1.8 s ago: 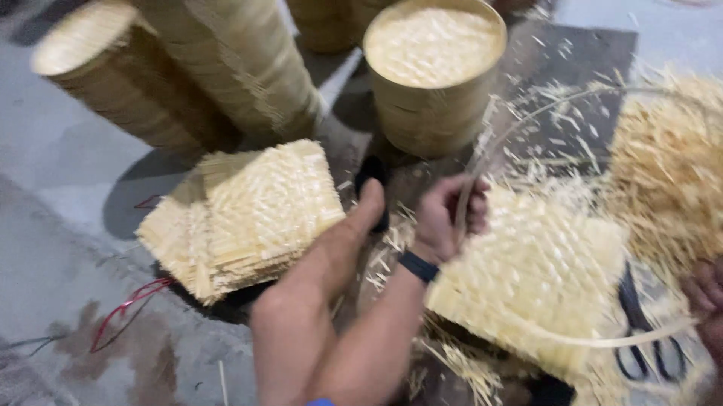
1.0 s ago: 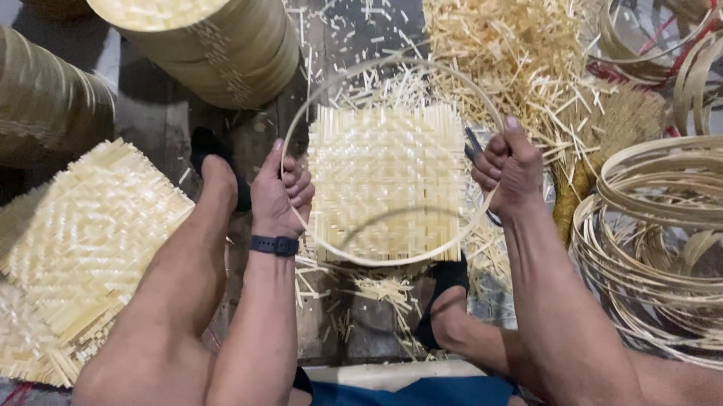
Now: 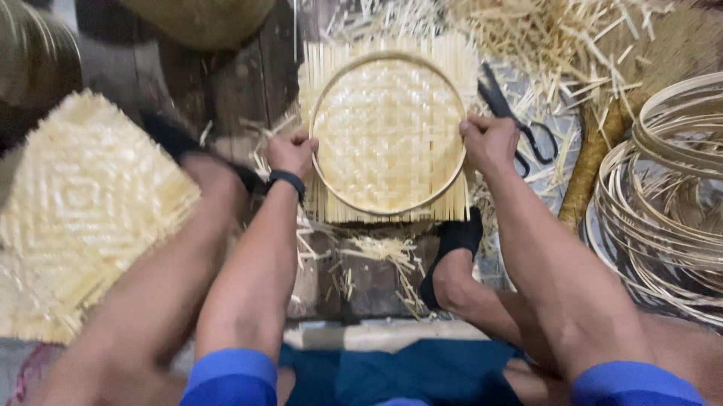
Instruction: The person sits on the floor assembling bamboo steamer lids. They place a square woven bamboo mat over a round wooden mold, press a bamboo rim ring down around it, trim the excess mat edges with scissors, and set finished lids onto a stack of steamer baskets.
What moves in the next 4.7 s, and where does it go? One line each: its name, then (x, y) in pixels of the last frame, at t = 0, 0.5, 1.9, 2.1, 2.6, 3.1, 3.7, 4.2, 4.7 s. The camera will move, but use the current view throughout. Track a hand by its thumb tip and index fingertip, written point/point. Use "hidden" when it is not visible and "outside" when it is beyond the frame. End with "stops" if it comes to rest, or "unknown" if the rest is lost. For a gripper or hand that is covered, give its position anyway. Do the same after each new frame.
thin bamboo rim ring: (389, 133) (399, 136) (400, 150) (399, 146) (401, 150) (394, 140) (376, 154) (389, 123) (389, 131)
woven bamboo mat: (389, 133) (389, 133) (400, 131) (399, 128) (402, 141) (395, 136) (374, 152) (389, 121) (389, 130)
left hand: (313, 145)/(309, 141) (323, 144)/(317, 141) (388, 54)/(385, 63) (388, 45)/(381, 68) (403, 40)/(380, 74) (369, 39)/(361, 43) (303, 88)/(310, 114) (271, 122)/(271, 134) (307, 110)/(312, 127)
right hand: (465, 123)/(474, 115) (477, 126)/(486, 121) (402, 69)/(402, 59) (406, 51)/(404, 55) (456, 68)/(454, 95) (383, 33)/(388, 38) (368, 52)/(372, 48) (586, 139)/(591, 135) (466, 103)/(445, 121)

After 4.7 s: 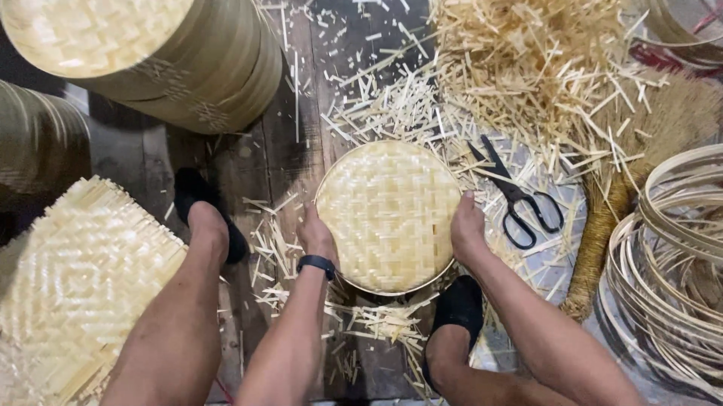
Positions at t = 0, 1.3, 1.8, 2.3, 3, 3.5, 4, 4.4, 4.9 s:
thin bamboo rim ring: (389, 218) (382, 243) (367, 248) (374, 249) (374, 246) (375, 249) (373, 250) (375, 251) (370, 255)
woven bamboo mat: (389, 217) (381, 179) (371, 178) (386, 183) (366, 181) (372, 185) (388, 185) (327, 195) (357, 187)
round wooden mold: hidden (382, 243) (367, 248) (374, 249) (374, 246) (375, 249) (373, 250) (375, 250) (370, 255)
black scissors: (513, 194) (492, 223) (448, 222) (433, 208) (460, 216) (456, 219) (451, 217) (455, 212) (452, 218)
left hand: (309, 204)/(316, 214) (417, 214)/(358, 196) (409, 260)/(385, 211) (408, 277)/(400, 222) (382, 300)/(411, 251) (419, 288)/(393, 236) (404, 293)/(391, 242) (382, 307)/(393, 255) (406, 273)/(380, 223)
right hand: (464, 191)/(446, 205) (500, 259)/(516, 242) (453, 242)/(485, 231) (452, 232)/(480, 224) (477, 231)/(493, 230) (471, 230)/(491, 226) (467, 219)/(481, 216) (475, 221)/(490, 219) (471, 228)/(490, 224)

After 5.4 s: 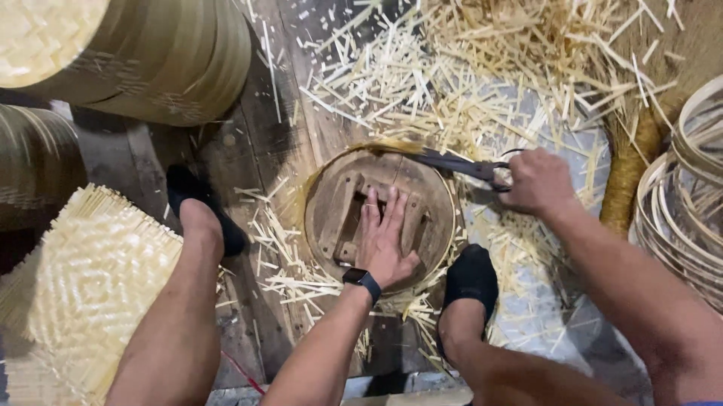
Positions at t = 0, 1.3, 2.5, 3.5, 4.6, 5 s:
thin bamboo rim ring: (381, 219) (376, 211) (383, 221) (394, 231) (389, 217) (391, 194)
woven bamboo mat: (390, 145) (378, 128) hidden hidden hidden hidden
round wooden mold: (381, 219) (376, 211) (383, 221) (396, 231) (389, 217) (391, 194)
black scissors: (474, 169) (478, 156) (450, 165) (543, 145) stops
left hand: (413, 251)/(401, 187) (417, 250)/(385, 195) (381, 280)/(406, 223) (423, 159)/(411, 159) (313, 211)/(312, 215) (325, 230)/(327, 232)
right hand: (492, 175)/(519, 171) (501, 180)/(514, 172) (467, 179)/(490, 160) (456, 208)/(461, 213) (453, 227)/(462, 225) (463, 205)/(471, 200)

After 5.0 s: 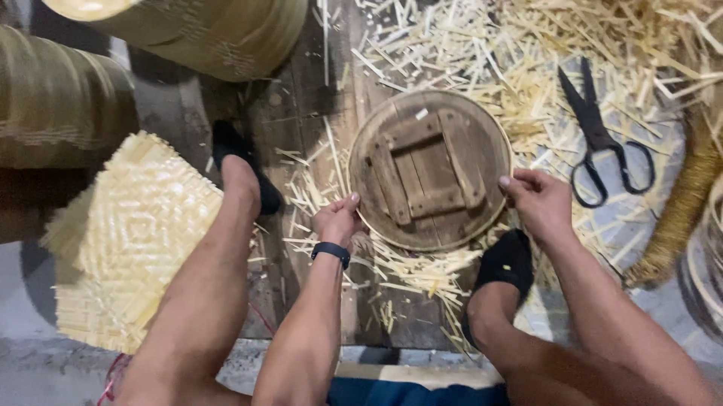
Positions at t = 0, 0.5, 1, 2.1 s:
thin bamboo rim ring: (429, 170) (433, 163) (403, 116) hidden
round wooden mold: (429, 170) (433, 163) (415, 119) hidden
left hand: (358, 200)/(360, 203) (411, 237)/(405, 239) (373, 197)/(350, 180) (322, 109)/(316, 124)
right hand: (505, 188)/(512, 184) (501, 198)/(507, 201) (426, 138)/(418, 125) (498, 226)/(481, 222)

